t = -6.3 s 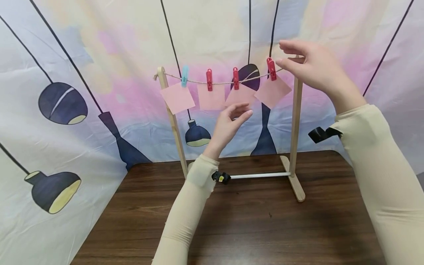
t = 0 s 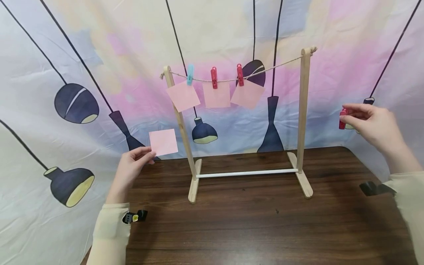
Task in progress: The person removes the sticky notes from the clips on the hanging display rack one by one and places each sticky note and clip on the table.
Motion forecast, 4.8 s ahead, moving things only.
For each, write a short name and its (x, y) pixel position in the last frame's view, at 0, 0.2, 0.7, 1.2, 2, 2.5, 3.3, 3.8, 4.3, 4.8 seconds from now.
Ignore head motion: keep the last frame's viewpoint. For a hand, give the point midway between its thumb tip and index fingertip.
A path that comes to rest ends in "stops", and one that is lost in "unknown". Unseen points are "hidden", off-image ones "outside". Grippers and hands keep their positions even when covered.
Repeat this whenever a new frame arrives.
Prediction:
pink sticky note: (164, 142) (164, 148) (165, 164) (169, 173) (174, 181) (174, 185) (176, 190) stops
red clothes clip: (343, 119) (342, 130) (337, 155) (334, 168) (326, 179) (321, 184) (321, 187) stops
left hand: (149, 152) (150, 157) (151, 172) (154, 180) (160, 188) (160, 191) (162, 194) (162, 195) stops
right hand: (337, 111) (336, 122) (330, 148) (328, 160) (321, 173) (317, 179) (315, 182) stops

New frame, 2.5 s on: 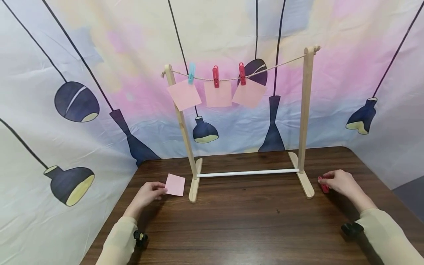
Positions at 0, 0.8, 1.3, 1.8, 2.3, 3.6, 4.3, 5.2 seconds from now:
left hand: (161, 190) (162, 193) (162, 195) (162, 196) (161, 197) (159, 197) (156, 191) (167, 173)
right hand: (319, 179) (316, 182) (316, 182) (316, 182) (315, 182) (315, 179) (319, 164) (310, 154)

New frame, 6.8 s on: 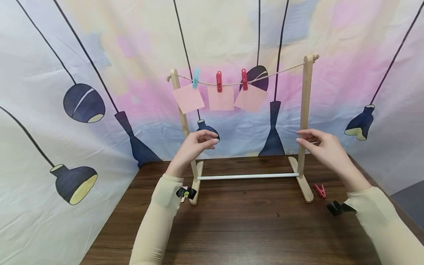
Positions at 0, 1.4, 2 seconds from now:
left hand: (212, 139) (228, 102) (229, 97)
right hand: (293, 136) (283, 104) (278, 84)

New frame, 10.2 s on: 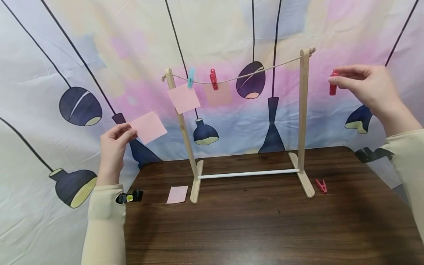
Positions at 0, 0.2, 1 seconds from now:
pink sticky note: hidden (147, 136) (151, 158)
red clothes clip: hidden (336, 92) (345, 124)

